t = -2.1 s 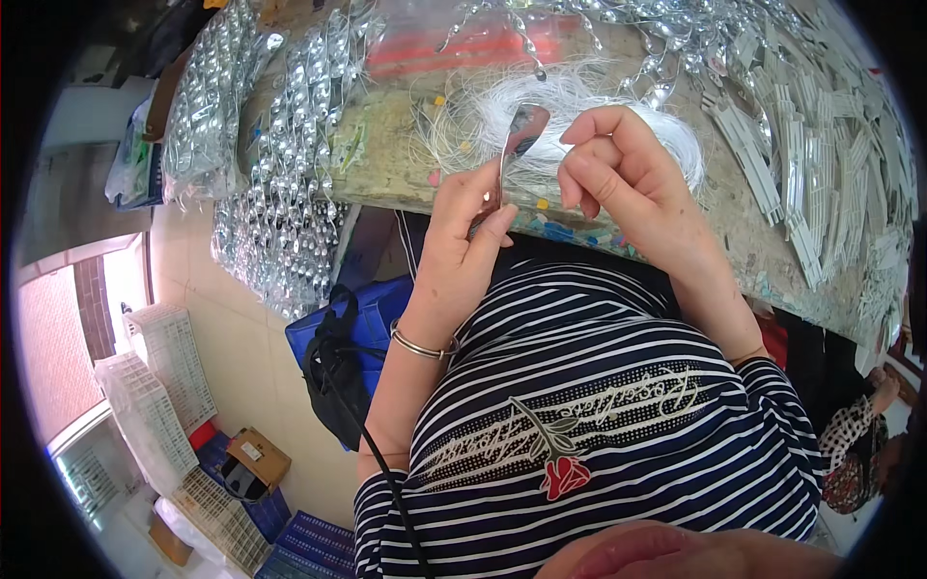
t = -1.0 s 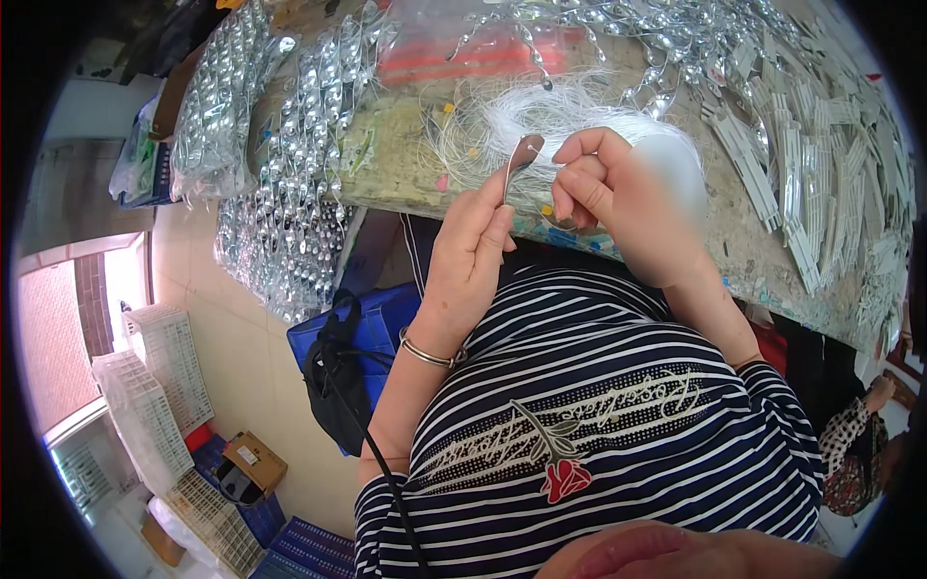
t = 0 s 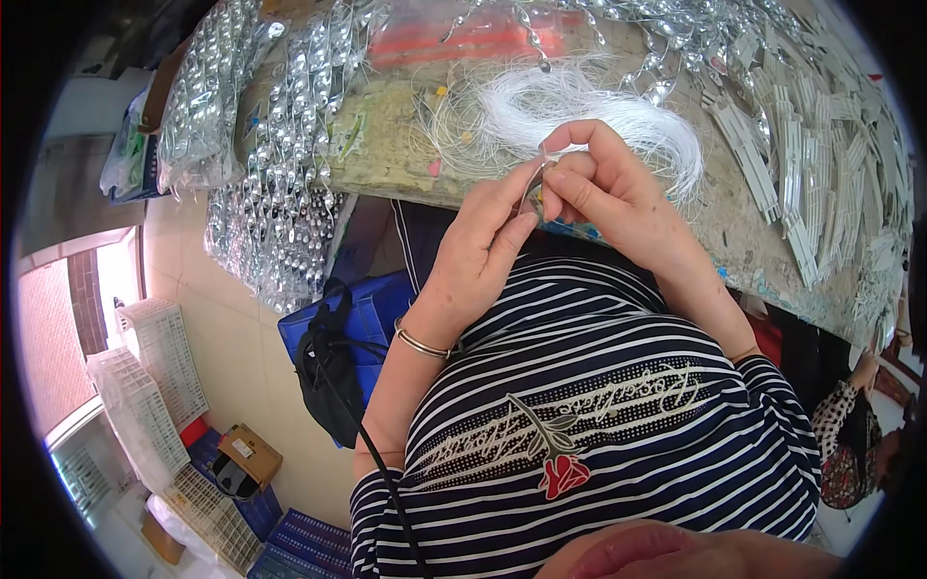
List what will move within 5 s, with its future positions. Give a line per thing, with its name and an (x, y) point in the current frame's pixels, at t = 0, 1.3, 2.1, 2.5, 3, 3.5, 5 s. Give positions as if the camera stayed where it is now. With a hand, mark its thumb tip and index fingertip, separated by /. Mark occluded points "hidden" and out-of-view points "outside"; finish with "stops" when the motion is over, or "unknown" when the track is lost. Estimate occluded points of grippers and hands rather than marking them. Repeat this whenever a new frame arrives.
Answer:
twisted silver spiral strip: (527, 195) (427, 268) (418, 259) stops
thin white string: (552, 155) (549, 217) (580, 188) (568, 191) (582, 186) (562, 198) (562, 185)
left hand: (528, 220)/(530, 162) (543, 235)/(556, 218) (522, 205)/(531, 193) (547, 207)/(557, 201) (553, 219)/(562, 216) (554, 224)/(565, 224) (547, 200)/(553, 185)
right hand: (556, 173)/(543, 147) (549, 194)/(544, 194) (629, 186)/(623, 183) (596, 185)/(593, 177) (607, 149)/(596, 150) (579, 176)/(567, 171) (572, 174)/(566, 178)

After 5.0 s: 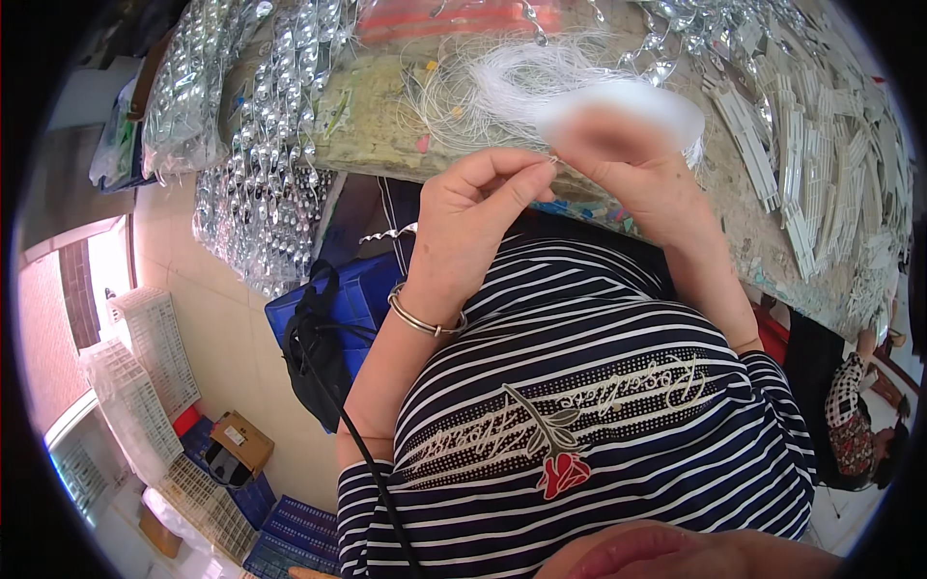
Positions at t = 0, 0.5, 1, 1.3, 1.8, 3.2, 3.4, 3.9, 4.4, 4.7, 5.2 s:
thin white string: (556, 161) (562, 171) (563, 177) (563, 172) (549, 170) (551, 170) (552, 174) (551, 175) (547, 179) (561, 167) (555, 164)
left hand: (540, 176)/(546, 161) (540, 184)/(548, 173) (545, 190)/(555, 182) (539, 186)/(544, 175) (526, 181)/(531, 170) (526, 183)/(533, 177) (528, 185)/(535, 179) (528, 187)/(533, 179) (529, 187)/(533, 180) (523, 187)/(523, 172) (534, 182)/(537, 171)
right hand: (567, 149)/(560, 153) (591, 150)/(559, 148) (577, 160)/(564, 168) (576, 155)/(569, 167) (581, 164)/(552, 147) (570, 184)/(552, 151) (570, 184)/(551, 161) (568, 190)/(550, 166) (572, 179)/(565, 173) (601, 156)/(596, 159) (582, 171)/(571, 171)

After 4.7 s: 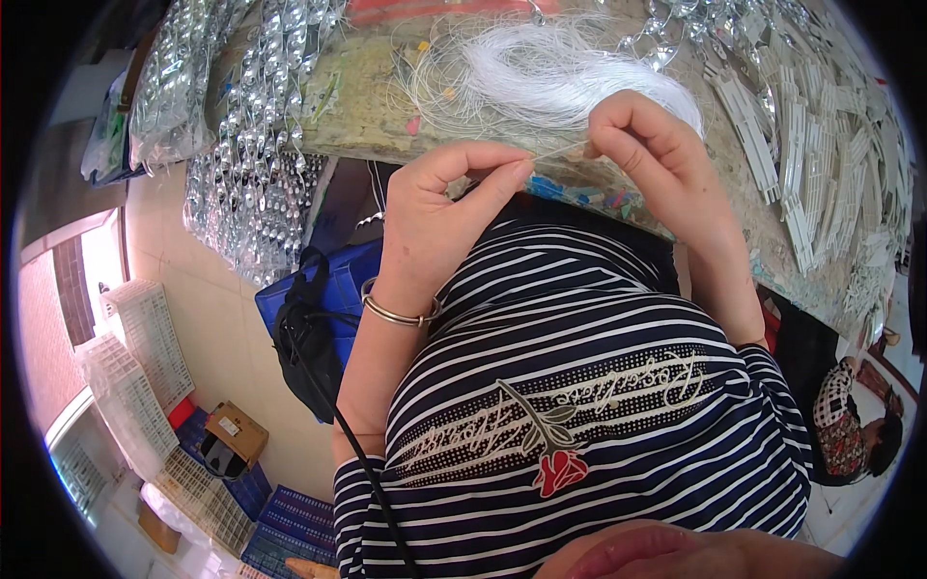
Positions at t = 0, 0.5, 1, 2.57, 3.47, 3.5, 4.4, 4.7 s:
twisted silver spiral strip: (377, 219) (389, 211) (391, 225) (373, 169) (370, 184) (370, 184) (367, 197) (478, 172)
thin white string: (559, 151) (552, 147) (541, 146) (516, 89) (515, 103) (515, 103) hidden hidden
left hand: (518, 171)/(519, 155) (530, 165)/(533, 154) (534, 158)/(538, 150) (511, 109)/(511, 102) (508, 119)/(508, 112) (509, 119)/(509, 113) (509, 163)/(518, 148) (476, 202)/(478, 166)
right hand: (601, 140)/(595, 143) (581, 154)/(569, 155) (569, 171)/(563, 163) (541, 97)/(535, 80) (534, 104)/(530, 100) (534, 103)/(530, 99) (641, 10)/(634, 16) outside

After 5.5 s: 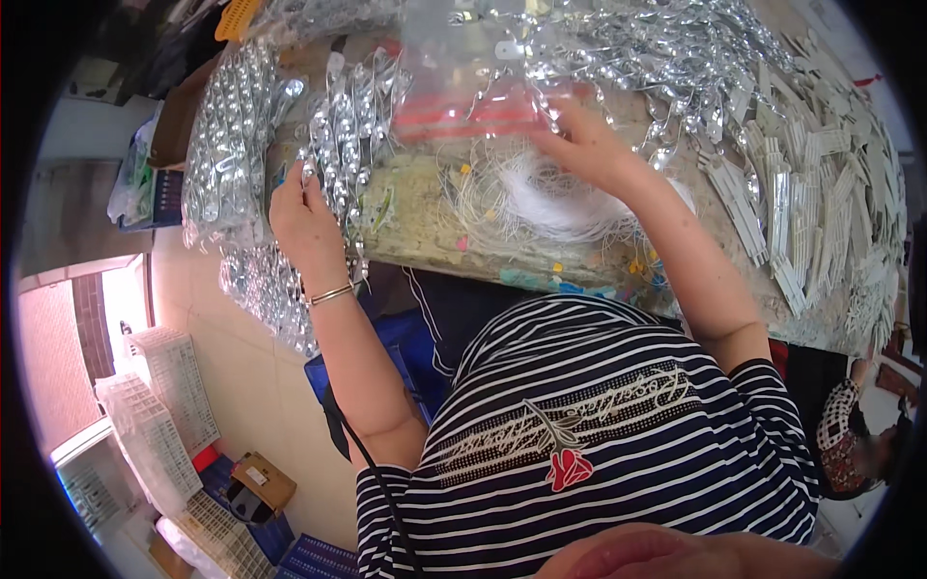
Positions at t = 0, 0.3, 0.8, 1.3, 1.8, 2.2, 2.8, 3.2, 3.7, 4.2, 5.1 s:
twisted silver spiral strip: hidden (540, 72) (471, 159) (385, 273) (409, 282) (402, 250) (400, 260) (420, 245) (443, 241) (484, 227) (497, 216)
thin white string: hidden hidden hidden hidden hidden hidden hidden hidden (533, 226) (530, 225) (541, 190)
left hand: (311, 181)/(301, 166) (317, 181)/(307, 162) (370, 161)/(370, 145) (341, 186)/(353, 165) (396, 241)/(416, 225) (429, 236)/(431, 232) (428, 250)/(434, 246) (459, 238)/(442, 207) (487, 243)/(495, 234) (519, 228)/(521, 234) (505, 237)/(498, 199)
right hand: (536, 130)/(544, 103) (619, 104)/(594, 89) (561, 229)/(529, 213) (487, 190)/(470, 173) (444, 146)/(447, 136) (464, 145)/(462, 135) (443, 155)/(444, 148) (495, 195)/(498, 201) (569, 214)/(570, 218) (539, 237)/(528, 224) (565, 198)/(561, 195)

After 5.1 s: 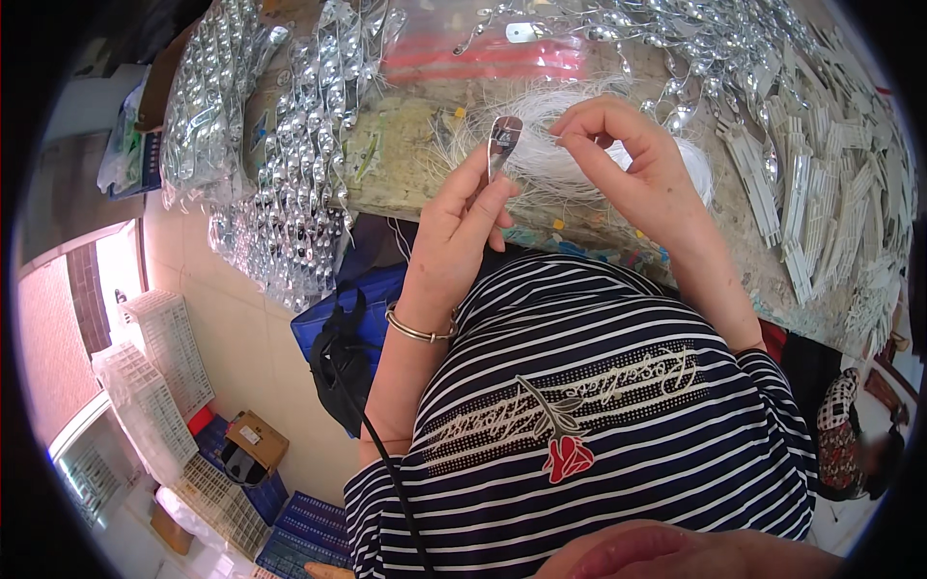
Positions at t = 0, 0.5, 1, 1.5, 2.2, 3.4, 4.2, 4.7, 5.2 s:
twisted silver spiral strip: (495, 162) (502, 162) (526, 171) (528, 182) (523, 204) (401, 244) (412, 239) (412, 240) (406, 246)
thin white string: (547, 136) (542, 139) (544, 145) (538, 154) (515, 172) (551, 166) (551, 164) (532, 186) (537, 170)
left hand: (503, 186)/(497, 144) (511, 193)/(499, 147) (529, 214)/(524, 147) (521, 225)/(532, 168) (515, 195)/(520, 181) (525, 192)/(533, 186) (539, 198)/(545, 195) (534, 204)/(536, 202) (528, 189)/(538, 171)
right hand: (576, 146)/(570, 143) (570, 148)/(568, 146) (558, 157)/(557, 154) (550, 148)/(543, 145) (522, 162)/(516, 162) (573, 146)/(572, 139) (574, 130)/(556, 132) (544, 178)/(539, 173) (551, 157)/(541, 156)

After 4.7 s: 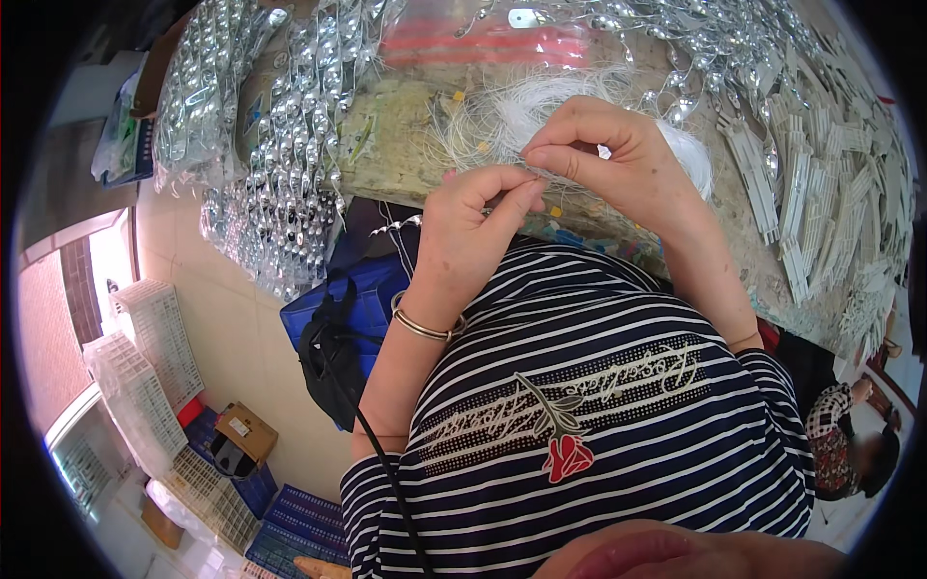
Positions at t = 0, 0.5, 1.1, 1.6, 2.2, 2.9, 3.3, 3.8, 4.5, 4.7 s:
thin white string: (532, 169) (537, 152) (540, 157) (541, 158) (538, 160) (536, 158) (551, 156) (531, 155) stops
left hand: (533, 188)/(534, 187) (528, 171)/(538, 154) (516, 172)/(522, 162) (520, 171)/(529, 162) (520, 170)/(529, 160) (519, 174)/(523, 163) (513, 180)/(515, 169) (517, 175)/(519, 161) (523, 177)/(522, 172) (524, 178)/(524, 173)
right hand: (544, 160)/(539, 155) (552, 138)/(542, 138) (563, 132)/(538, 139) (562, 133)/(537, 143) (550, 142)/(542, 151) (552, 160)/(544, 154) (588, 146)/(589, 145) (560, 165)/(550, 162) (550, 162)/(547, 159) (544, 160)/(540, 156)

